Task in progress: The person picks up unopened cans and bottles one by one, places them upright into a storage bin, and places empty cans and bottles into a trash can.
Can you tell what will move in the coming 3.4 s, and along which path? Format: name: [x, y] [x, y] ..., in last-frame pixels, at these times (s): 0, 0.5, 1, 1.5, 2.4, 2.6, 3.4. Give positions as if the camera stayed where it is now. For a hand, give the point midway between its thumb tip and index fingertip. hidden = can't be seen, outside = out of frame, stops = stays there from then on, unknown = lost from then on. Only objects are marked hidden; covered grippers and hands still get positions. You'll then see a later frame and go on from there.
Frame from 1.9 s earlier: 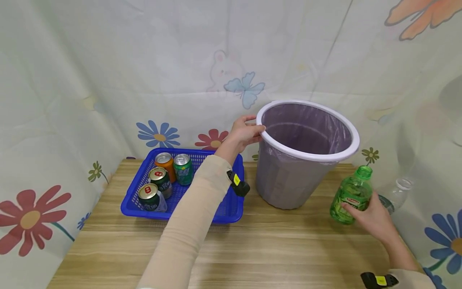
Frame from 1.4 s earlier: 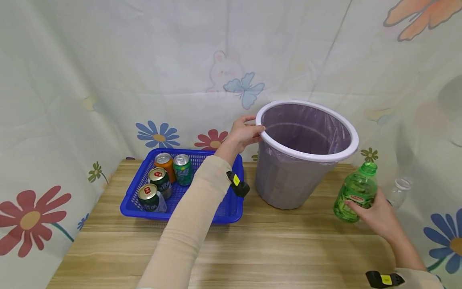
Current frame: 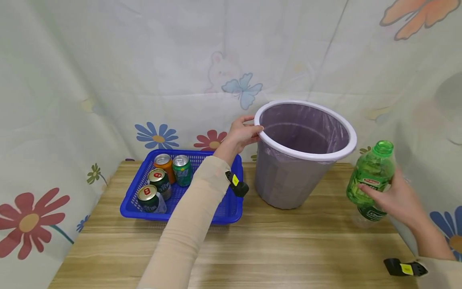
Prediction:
green plastic tea bottle: [371, 175] [375, 168] [373, 162] [381, 147] [382, 126] [381, 122] [366, 108]
right hand: [366, 170] [373, 168] [370, 162] [379, 150] [374, 132] [373, 130] [366, 111]

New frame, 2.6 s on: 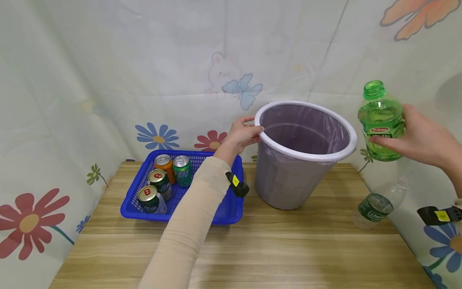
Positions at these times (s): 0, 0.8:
green plastic tea bottle: [381, 123] [367, 109]
right hand: [374, 131] [367, 112]

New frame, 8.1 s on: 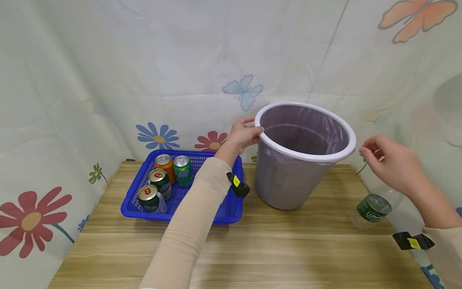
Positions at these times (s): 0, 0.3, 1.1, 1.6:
right hand: [363, 150] [371, 154] [393, 166] [402, 179]

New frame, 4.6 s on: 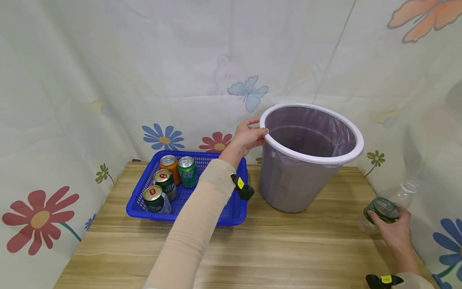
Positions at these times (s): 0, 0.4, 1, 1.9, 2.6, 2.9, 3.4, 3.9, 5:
clear water bottle with dark green label: [386, 209] [386, 206] [386, 199] [395, 180] [401, 166] [401, 160] [402, 150] [401, 144] [396, 110]
right hand: [385, 206] [384, 203] [384, 196] [393, 178] [397, 167] [398, 162] [399, 153] [396, 147] [385, 119]

